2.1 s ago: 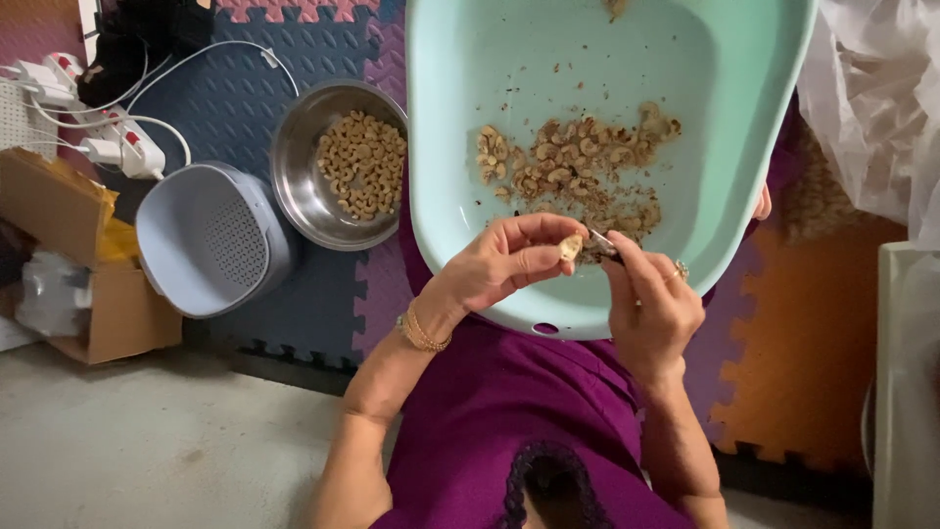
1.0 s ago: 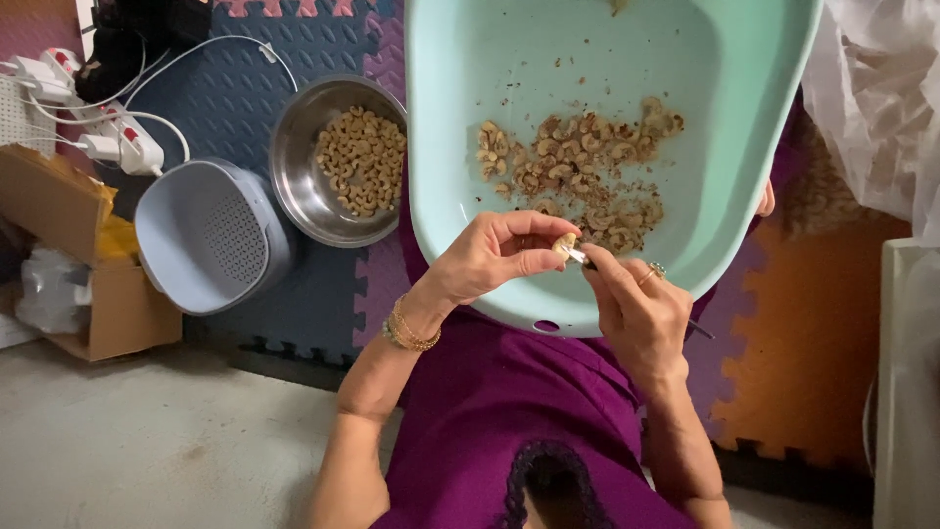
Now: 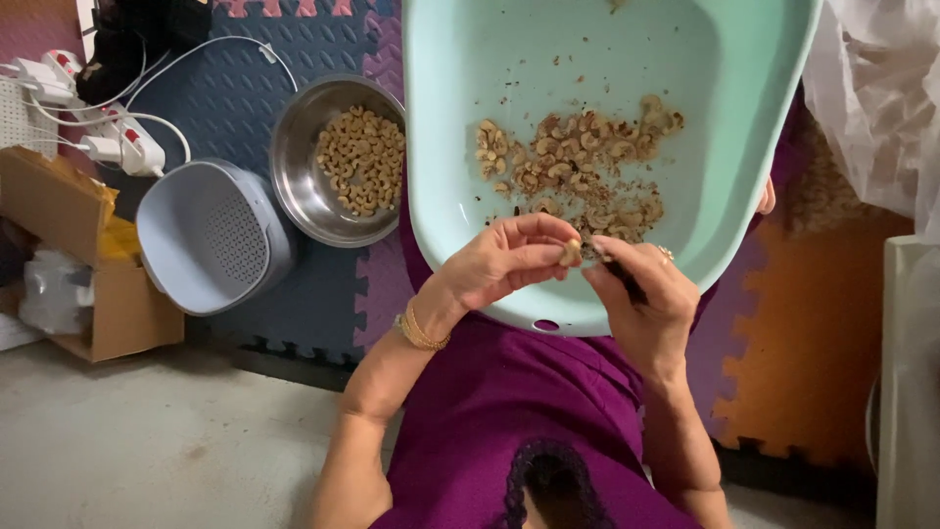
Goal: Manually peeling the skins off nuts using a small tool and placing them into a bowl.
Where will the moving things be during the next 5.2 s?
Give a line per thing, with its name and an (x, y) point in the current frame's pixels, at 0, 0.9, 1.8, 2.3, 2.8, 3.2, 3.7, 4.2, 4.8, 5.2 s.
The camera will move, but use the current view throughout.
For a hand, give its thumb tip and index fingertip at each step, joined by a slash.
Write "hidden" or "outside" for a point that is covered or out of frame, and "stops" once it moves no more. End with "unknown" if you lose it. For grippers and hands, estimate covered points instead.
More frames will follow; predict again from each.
small metal peeling knife: (608, 262) (613, 247) (584, 260) (601, 253) (644, 246) (666, 244) (690, 243) (642, 240) (628, 245) (616, 255)
cashew nut: (571, 251) (573, 247) (567, 237) (562, 248) (449, 192) hidden hidden hidden hidden hidden
cashew nut: hidden hidden hidden hidden hidden hidden hidden (611, 220) (603, 245) (594, 241)
left hand: (556, 250)/(572, 234) (566, 259)/(577, 226) (556, 250)/(564, 226) (551, 256)/(559, 238) (437, 202)/(441, 180) (449, 179)/(446, 152) (611, 220)/(625, 223) (604, 220)/(615, 210) (595, 252)/(608, 229) (579, 243)/(591, 227)
right hand: (586, 264)/(595, 240) (615, 252)/(606, 237) (591, 267)/(586, 255) (609, 260)/(602, 250) (648, 252)/(637, 241) (672, 247)/(659, 235) (696, 249)/(684, 236) (629, 254)/(640, 229) (624, 249)/(615, 237) (624, 259)/(610, 247)

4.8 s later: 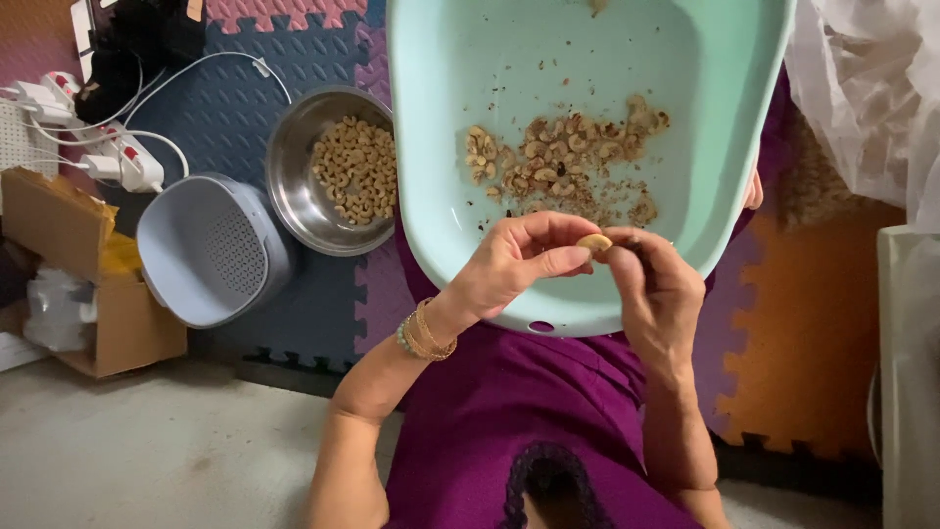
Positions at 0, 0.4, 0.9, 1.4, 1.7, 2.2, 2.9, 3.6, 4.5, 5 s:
small metal peeling knife: (618, 244) (606, 254) (592, 262) (588, 262) (588, 266) (597, 264) (590, 264) (588, 264) (586, 252) (579, 248)
cashew nut: (593, 244) (584, 241) (578, 242) (574, 247) (573, 249) (567, 248) (568, 253) (571, 238) (570, 232) (562, 232)
left hand: (585, 251)/(597, 229) (570, 244)/(581, 227) (562, 242)/(576, 226) (558, 245)/(572, 231) (559, 246)/(573, 232) (551, 246)/(564, 233) (555, 249)/(569, 234) (558, 232)/(574, 219) (563, 240)/(571, 213) (567, 252)/(562, 219)
right hand: (614, 247)/(605, 236) (614, 258)/(601, 246) (600, 268)/(588, 255) (603, 272)/(591, 258) (594, 274)/(586, 261) (606, 269)/(599, 256) (601, 270)/(595, 259) (599, 268)/(584, 264) (600, 259)/(590, 247) (593, 256)/(586, 243)

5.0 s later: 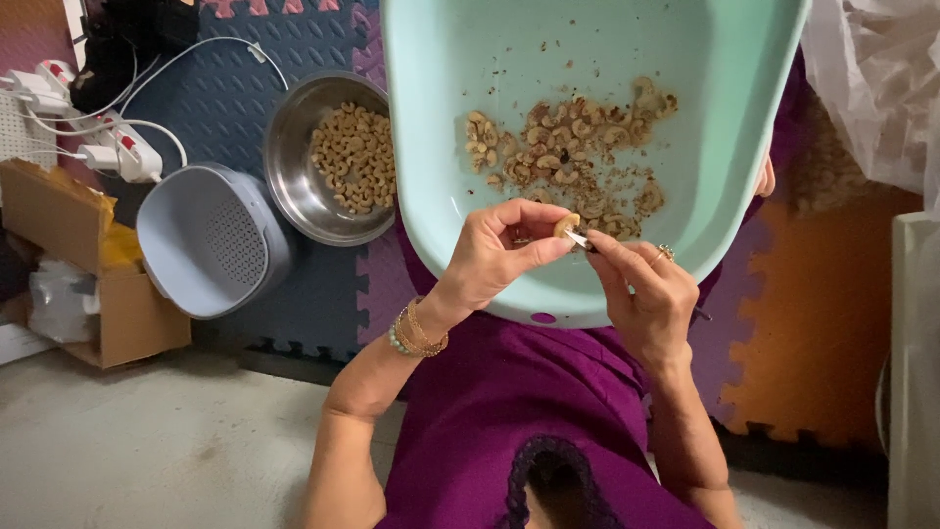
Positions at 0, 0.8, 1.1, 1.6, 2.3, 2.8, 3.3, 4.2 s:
small metal peeling knife: (585, 242) (584, 232) (582, 239) (577, 239) (601, 228) (575, 244) (575, 239) (586, 242)
right hand: (599, 251)/(592, 237) (602, 240)/(593, 223) (592, 244)/(585, 231) (589, 244)/(582, 233) (611, 238)/(607, 222) (589, 252)/(582, 237) (588, 241)/(581, 230) (598, 251)/(591, 237)

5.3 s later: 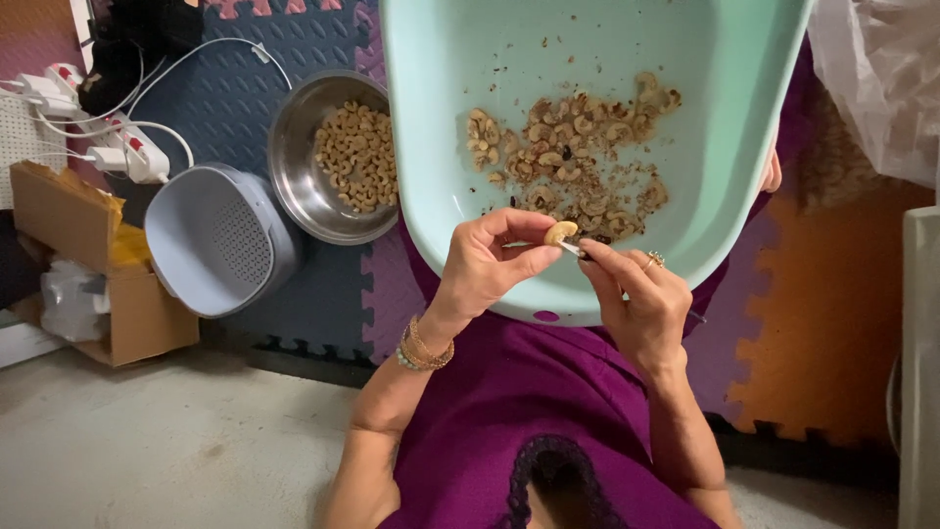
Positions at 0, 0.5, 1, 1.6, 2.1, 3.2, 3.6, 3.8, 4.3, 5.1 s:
left hand: (559, 257)/(553, 222) (557, 258)/(549, 228) (558, 253)/(550, 221) (561, 259)/(554, 229) (547, 241)/(555, 219) (545, 251)/(550, 219) (551, 260)/(554, 223) (555, 263)/(558, 228) (561, 265)/(558, 227) (545, 249)/(551, 224)
right hand: (592, 257)/(587, 245) (585, 252)/(581, 241) (587, 257)/(584, 248) (586, 253)/(581, 242) (589, 256)/(583, 246) (579, 267)/(571, 257) (579, 269)/(572, 257) (578, 267)/(572, 255) (581, 259)/(577, 249) (594, 253)/(585, 244)

